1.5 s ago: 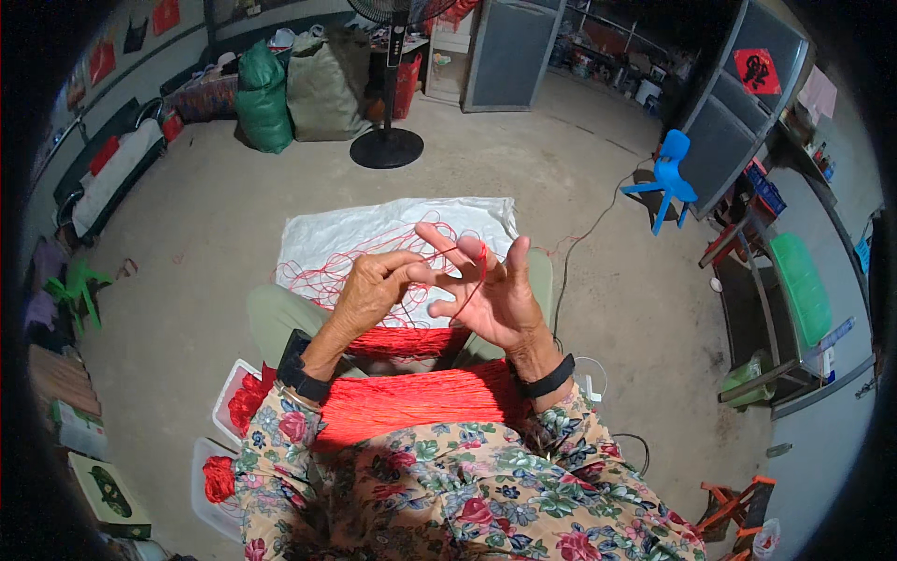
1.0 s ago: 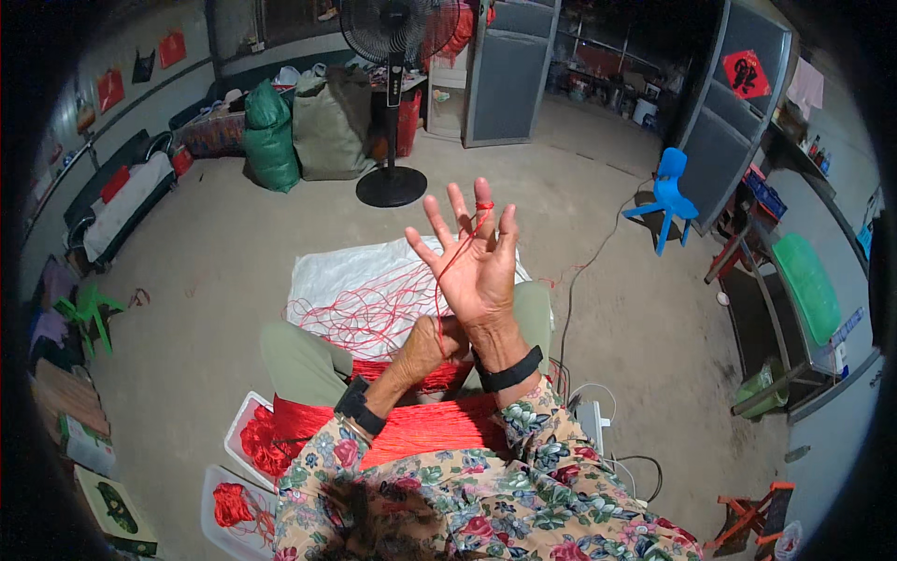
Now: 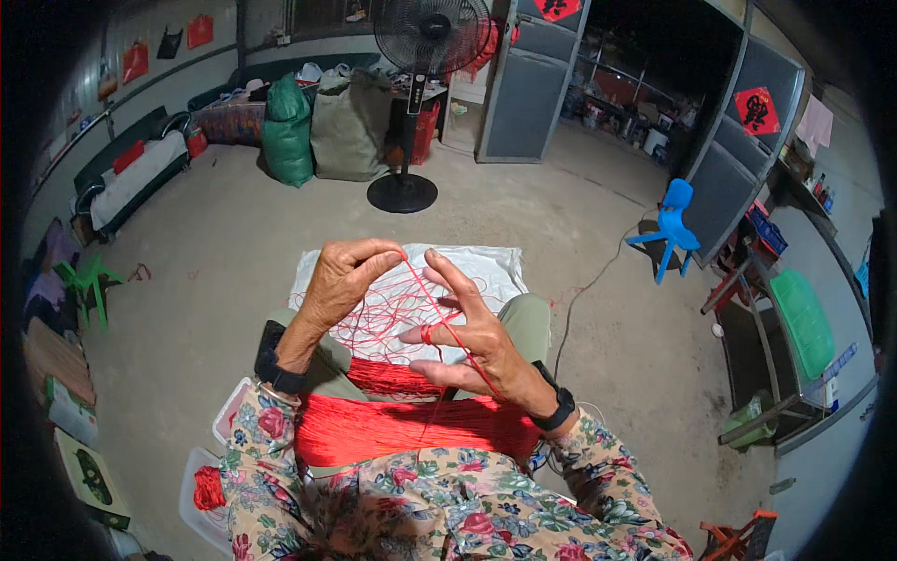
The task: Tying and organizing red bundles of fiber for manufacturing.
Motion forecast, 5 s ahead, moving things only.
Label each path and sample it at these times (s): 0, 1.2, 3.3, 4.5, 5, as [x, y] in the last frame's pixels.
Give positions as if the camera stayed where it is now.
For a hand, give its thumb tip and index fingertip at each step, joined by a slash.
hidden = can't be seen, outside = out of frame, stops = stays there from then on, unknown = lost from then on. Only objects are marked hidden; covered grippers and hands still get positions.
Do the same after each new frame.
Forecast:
thin red fiber cord: [455, 339] [525, 311] [512, 302] [529, 400] [479, 409]
left hand: [397, 261]/[400, 257] [478, 408]/[481, 407] [495, 435]/[486, 424] [441, 327]/[451, 314] [419, 289]/[416, 280]
right hand: [422, 370]/[408, 339] [494, 258]/[503, 187] [459, 255]/[467, 223] [453, 456]/[446, 441] [422, 387]/[426, 378]

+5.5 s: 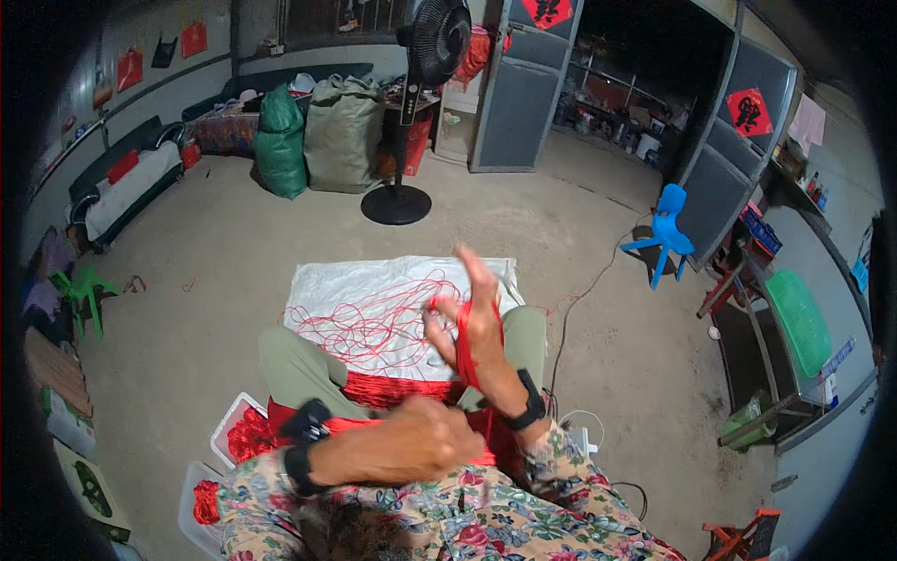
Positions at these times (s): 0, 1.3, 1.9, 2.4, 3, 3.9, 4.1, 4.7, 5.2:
thin red fiber cord: [467, 344] [523, 355] [513, 422] [469, 421] [461, 361] [506, 403] [514, 388] [430, 389] [448, 340]
left hand: [463, 459]/[457, 450] [459, 443]/[478, 438] [439, 351]/[450, 345] [415, 332]/[416, 324] [438, 406]/[430, 397] [354, 304]/[359, 299] [384, 319]/[387, 309] [399, 359]/[396, 353] [469, 454]/[456, 450]
right hand: [436, 314]/[438, 304] [458, 334]/[445, 303] [450, 469]/[428, 445] [418, 404]/[419, 385] [422, 345]/[428, 324] [443, 434]/[417, 395] [493, 439]/[416, 400] [387, 379]/[386, 358] [408, 312]/[409, 294]

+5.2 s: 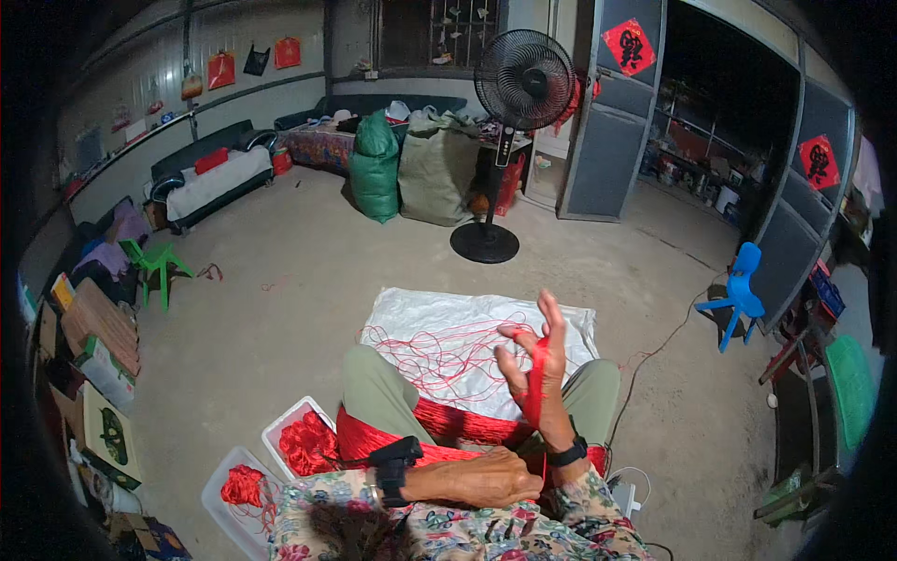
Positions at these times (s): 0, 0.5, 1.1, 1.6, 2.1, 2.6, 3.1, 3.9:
thin red fiber cord: [535, 384] [573, 456] [542, 473] [530, 397] [597, 421] [551, 465] [543, 405] [595, 448]
left hand: [528, 492]/[517, 487] [507, 416]/[517, 413] [495, 358]/[494, 348] [504, 436]/[502, 429] [521, 479]/[520, 479] [505, 328]/[504, 329] [515, 447]/[520, 433] [477, 326]/[481, 328]
right hand: [505, 353]/[508, 337] [518, 480]/[495, 454] [478, 475]/[479, 451] [496, 388]/[504, 376] [545, 392]/[526, 399] [489, 456]/[492, 433] [509, 395]/[516, 378] [528, 453]/[518, 427]

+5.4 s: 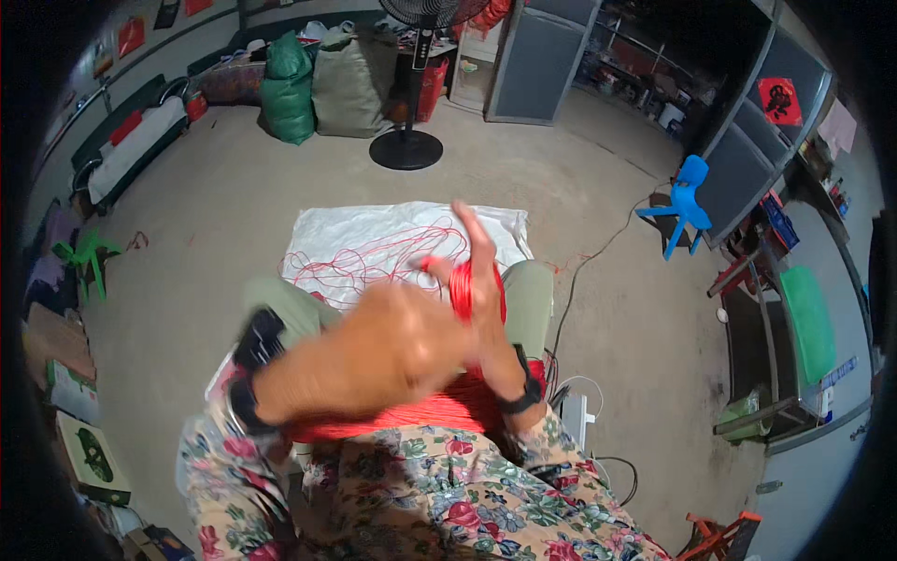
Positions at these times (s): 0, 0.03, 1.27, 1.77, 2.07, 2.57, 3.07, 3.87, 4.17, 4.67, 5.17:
thin red fiber cord: [462, 295] [466, 336] [535, 348] [457, 379] [538, 371] [451, 357] [497, 294] [545, 337] [463, 304] [529, 356] [498, 301]
left hand: [445, 367]/[452, 357] [437, 331]/[443, 317] [464, 353]/[467, 351] [405, 309]/[400, 302] [450, 303]/[457, 300] [418, 344]/[413, 335] [463, 413]/[458, 408] [458, 349]/[465, 347] [458, 432]/[448, 422] [440, 263]/[444, 263] [462, 447]/[450, 439]
right hand: [418, 289]/[427, 260] [411, 305]/[421, 271] [445, 329]/[429, 321] [395, 370]/[396, 338] [469, 390]/[436, 373] [396, 336]/[400, 298] [436, 256]/[436, 228] [456, 338]/[431, 302] [418, 270]/[427, 247] [448, 352]/[409, 306] [469, 227]/[472, 193]

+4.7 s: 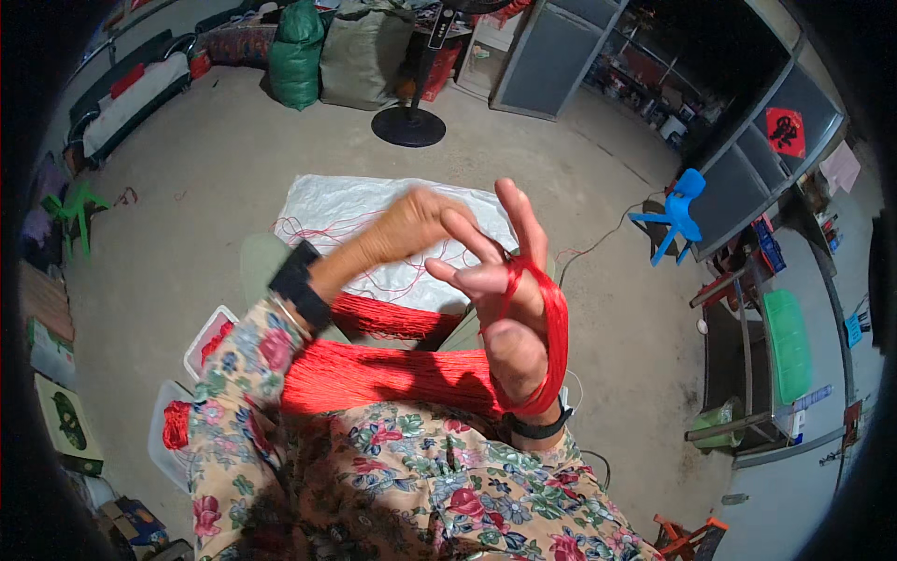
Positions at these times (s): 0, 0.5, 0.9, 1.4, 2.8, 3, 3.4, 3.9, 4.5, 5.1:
thin red fiber cord: [554, 334] [519, 280] [527, 299] [486, 329] [586, 310] [522, 264] [539, 383] [474, 294] [563, 368] [542, 258]
left hand: [466, 236]/[467, 237] [466, 424]/[452, 416] [462, 433]/[451, 426] [447, 331]/[447, 324] [463, 379]/[469, 371] [484, 432]/[484, 425] [463, 210]/[466, 204] [463, 405]/[465, 390] [463, 259]/[467, 261] [506, 399]/[498, 395]
right hand: [500, 316]/[456, 269] [504, 205]/[502, 173] [528, 212]/[485, 177] [421, 303]/[432, 261] [557, 248]/[531, 201] [474, 219]/[496, 182] [449, 385]/[445, 333] [426, 268]/[439, 235] [487, 367]/[474, 314] [512, 210]/[521, 162]

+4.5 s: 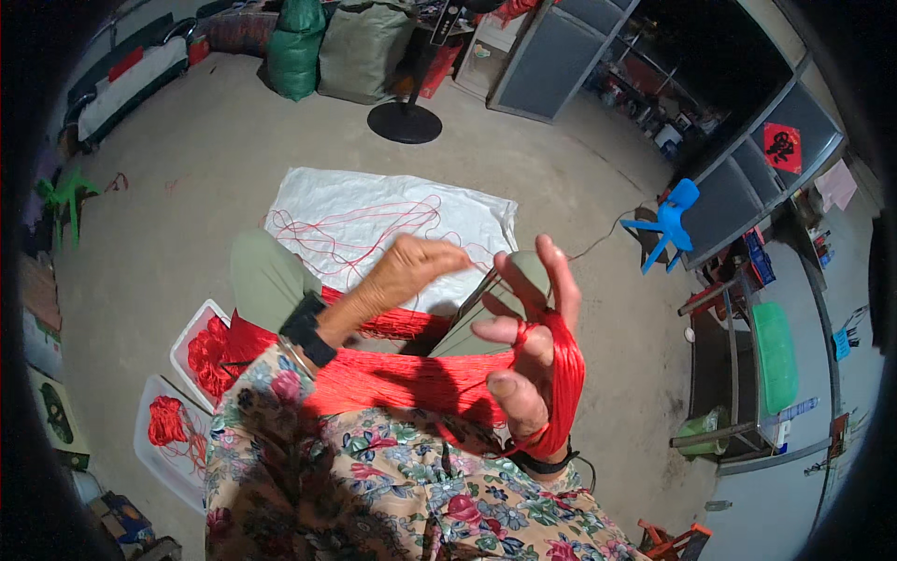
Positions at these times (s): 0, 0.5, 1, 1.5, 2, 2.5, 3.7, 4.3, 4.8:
thin red fiber cord: [565, 379] [545, 266] [540, 363] [488, 246] [544, 322] [505, 372] [545, 339] [519, 361] [463, 284]
left hand: [463, 263]/[466, 265] [501, 405]/[493, 400] [468, 226]/[462, 227] [490, 342]/[485, 322] [477, 320]/[489, 312] [455, 227]/[453, 216] [477, 386]/[481, 381] [450, 222]/[450, 218] [461, 415]/[452, 405]
right hand: [495, 381]/[480, 324] [519, 217]/[530, 167] [503, 379]/[478, 340] [466, 209]/[493, 163] [599, 260]/[550, 200] [430, 355]/[445, 288] [550, 245]/[507, 206] [439, 370]/[433, 296] [434, 244]/[444, 215]

